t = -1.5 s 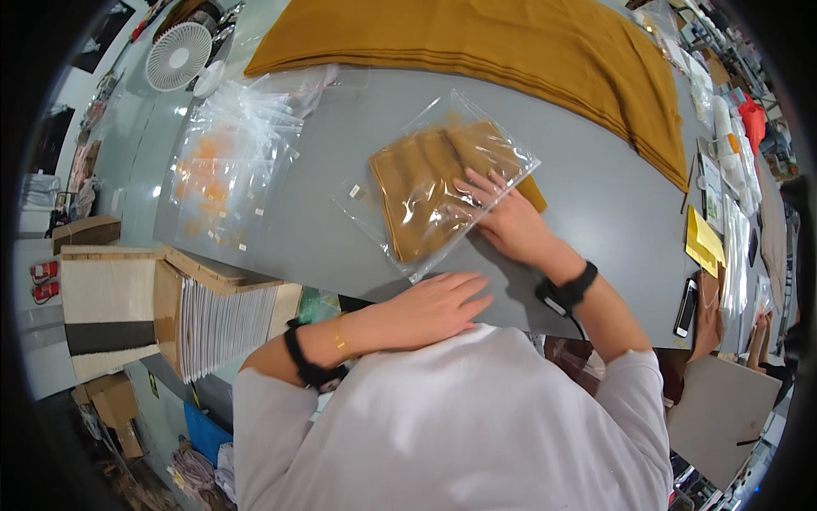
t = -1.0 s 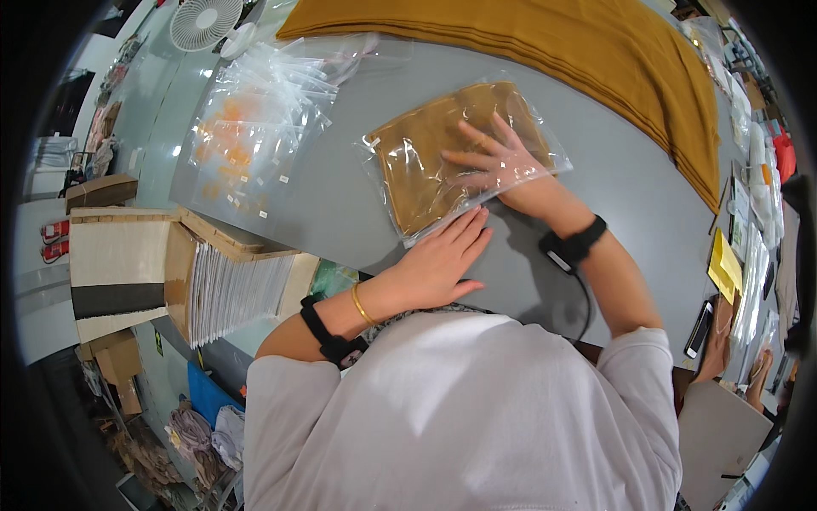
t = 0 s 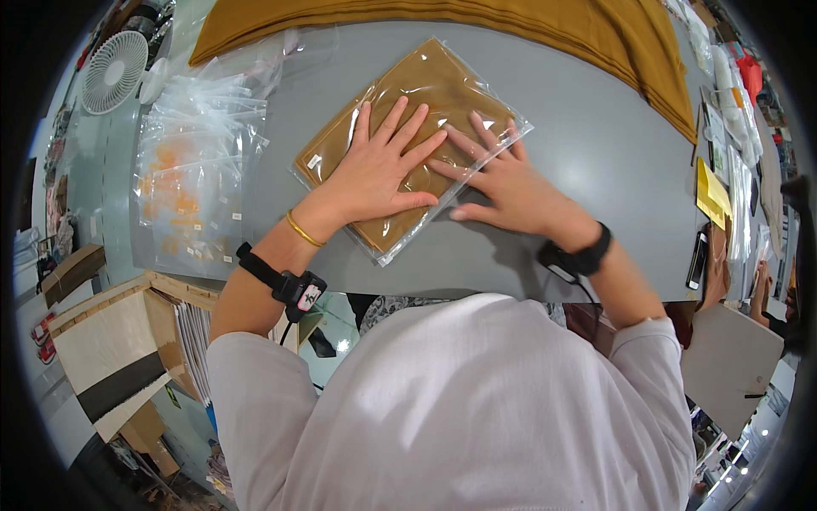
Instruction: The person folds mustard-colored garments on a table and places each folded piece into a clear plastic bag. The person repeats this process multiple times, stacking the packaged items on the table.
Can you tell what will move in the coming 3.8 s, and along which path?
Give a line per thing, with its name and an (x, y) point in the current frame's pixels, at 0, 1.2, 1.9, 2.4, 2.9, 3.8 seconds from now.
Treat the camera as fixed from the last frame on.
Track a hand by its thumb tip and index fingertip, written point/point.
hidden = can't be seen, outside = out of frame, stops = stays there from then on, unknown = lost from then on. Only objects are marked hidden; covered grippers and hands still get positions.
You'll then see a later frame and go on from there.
mustard garment: (406, 147) (412, 153) (152, 356) (169, 328) hidden hidden
clear plastic bag: (411, 149) (414, 157) (153, 357) (172, 327) hidden hidden
mustard garment: (511, 10) (511, 10) (511, 10) (511, 10) outside (567, 69)
left hand: (429, 200)/(441, 136) (383, 269)/(382, 258) (168, 408)/(160, 393) (177, 356)/(193, 337) (315, 58)/(331, 75) (211, 70)/(240, 46)
right hand: (459, 208)/(445, 159) (540, 163)/(537, 158) (484, 152)/(486, 153) (514, 170)/(515, 165) (607, 57)/(606, 52) (684, 264)/(686, 254)

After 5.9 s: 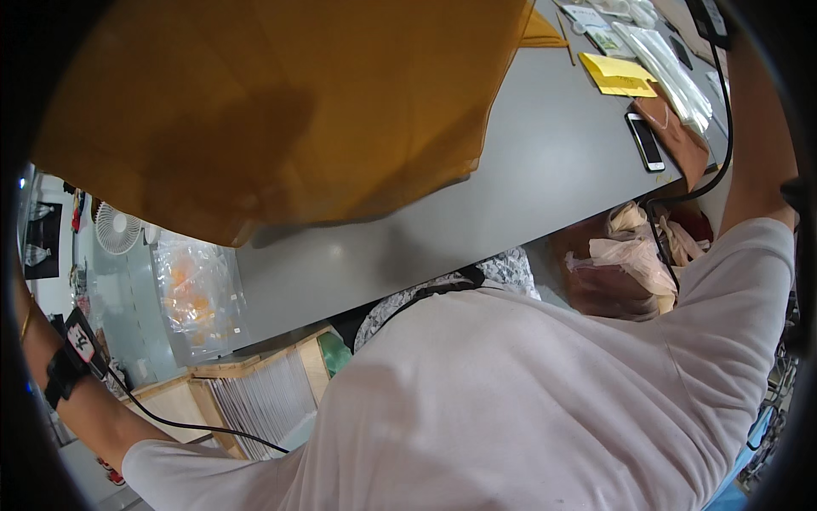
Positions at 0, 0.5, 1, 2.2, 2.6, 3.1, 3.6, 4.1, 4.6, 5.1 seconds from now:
mustard garment: (294, 96) (287, 74) (282, 13) (370, 180) (365, 158) (367, 160) (361, 184) (359, 194) (397, 197) (377, 164)
right hand: outside (565, 62)/(564, 58) unknown

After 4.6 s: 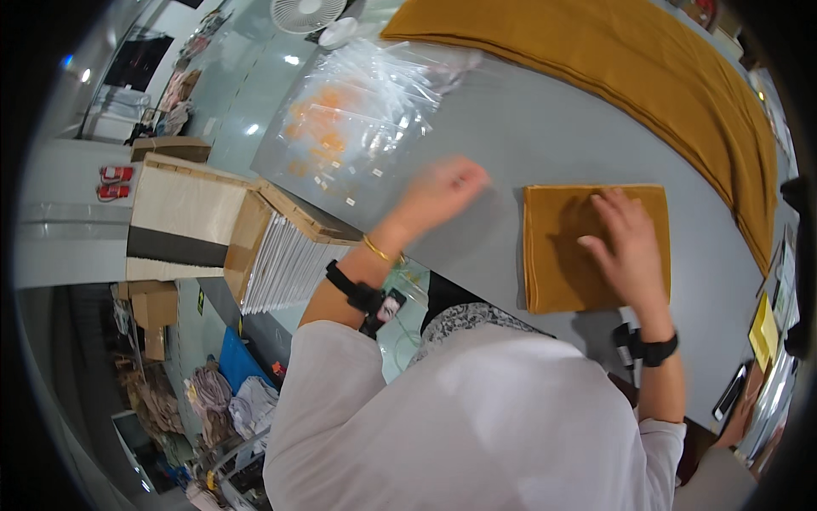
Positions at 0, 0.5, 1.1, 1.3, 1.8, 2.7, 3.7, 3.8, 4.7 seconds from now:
mustard garment: (594, 248) (606, 209) (672, 222) (672, 222) (672, 222) (590, 220) (610, 205) (605, 199) (588, 203)
clear plastic bag: (351, 134) (347, 124) (562, 243) (564, 268) (554, 259) (550, 127) (620, 199) (606, 194) (594, 209)
left hand: (476, 184)/(475, 175) (330, 120)/(328, 123) (519, 176)/(523, 177) (476, 173)/(474, 176) (451, 211)/(453, 201) (540, 202)/(549, 163) (545, 262)/(573, 252) (530, 312)/(557, 309) (565, 316)/(583, 269)
right hand: (584, 249)/(598, 197) (540, 213)/(540, 177) (537, 203)/(546, 185) (592, 230)/(601, 220) (600, 214)/(592, 216) (537, 220)/(556, 199) (562, 254)/(565, 203) (562, 249)/(560, 206) (563, 239)/(547, 209)

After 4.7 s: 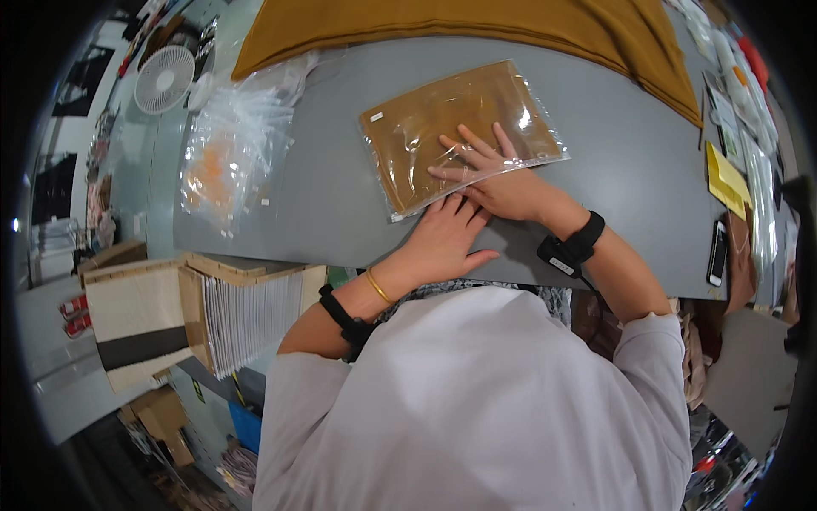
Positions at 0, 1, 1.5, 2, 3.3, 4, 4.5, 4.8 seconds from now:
mustard garment: (460, 137) (443, 127) (448, 127) (438, 123) (424, 126) (418, 121) (416, 124) (414, 126)
clear plastic bag: (462, 139) (446, 130) (450, 131) (440, 127) (429, 128) (424, 124) stops
left hand: (493, 255)/(491, 202) (453, 189)/(466, 145) (441, 172)/(463, 155) (444, 188)/(466, 154) (392, 222)/(393, 215) (398, 216)/(401, 210) stops
right hand: (458, 183)/(428, 162) (432, 222)/(434, 180) (427, 256)/(415, 207) (456, 227)/(447, 176) (425, 219)/(418, 212) (426, 210)/(426, 203) (448, 217)/(426, 196) (463, 193)/(449, 169)

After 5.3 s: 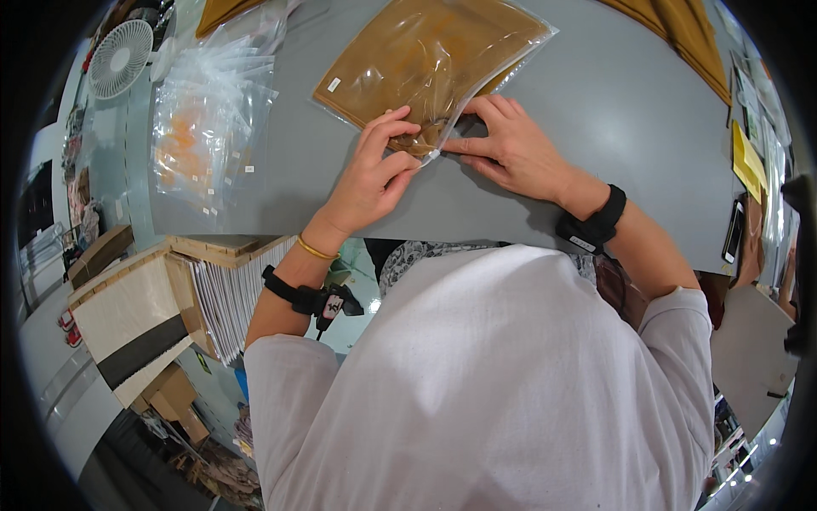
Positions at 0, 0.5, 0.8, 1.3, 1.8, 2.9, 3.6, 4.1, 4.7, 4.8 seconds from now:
mustard garment: (431, 66) (420, 69) (421, 70) (423, 72) (437, 71) (395, 74) (398, 60) (366, 170) (196, 299) (197, 296)
clear plastic bag: (434, 69) (424, 72) (424, 72) (425, 75) (439, 74) (397, 76) (399, 63) (369, 173) (198, 299) (199, 296)
left hand: (410, 171)/(416, 169) (411, 175)/(415, 175) (411, 176)/(416, 173) (413, 181)/(419, 177) (403, 187)/(398, 188) (337, 105)/(309, 76) (420, 66)/(392, 22) (385, 256)/(396, 265) (200, 350)/(195, 325) (200, 345)/(197, 319)
right hand: (469, 160)/(448, 144) (474, 151)/(442, 134) (461, 159)/(435, 146) (470, 161)/(462, 151) (517, 107)/(518, 105) (451, 104)/(445, 45) (441, 69)/(433, 22) (431, 113)/(403, 67) (396, 146)/(363, 124) (395, 147)/(362, 125)

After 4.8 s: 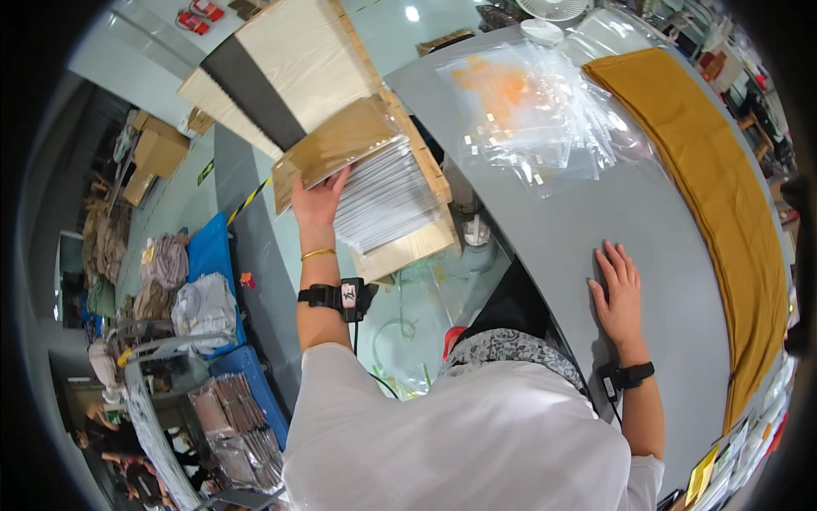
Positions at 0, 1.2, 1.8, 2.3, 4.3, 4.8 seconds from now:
mustard garment: (334, 148) hidden hidden (352, 149) hidden hidden
clear plastic bag: (336, 151) hidden hidden (355, 152) hidden hidden
mustard garment: (715, 185) (757, 269) (749, 307) (740, 284) hidden hidden
left hand: (287, 171)/(313, 157) (724, 253)/(701, 273) (675, 167)/(676, 185) (609, 103)/(622, 112) unknown
right hand: (595, 283)/(599, 253) (734, 321)/(732, 319) (702, 428)/(708, 422) outside unknown

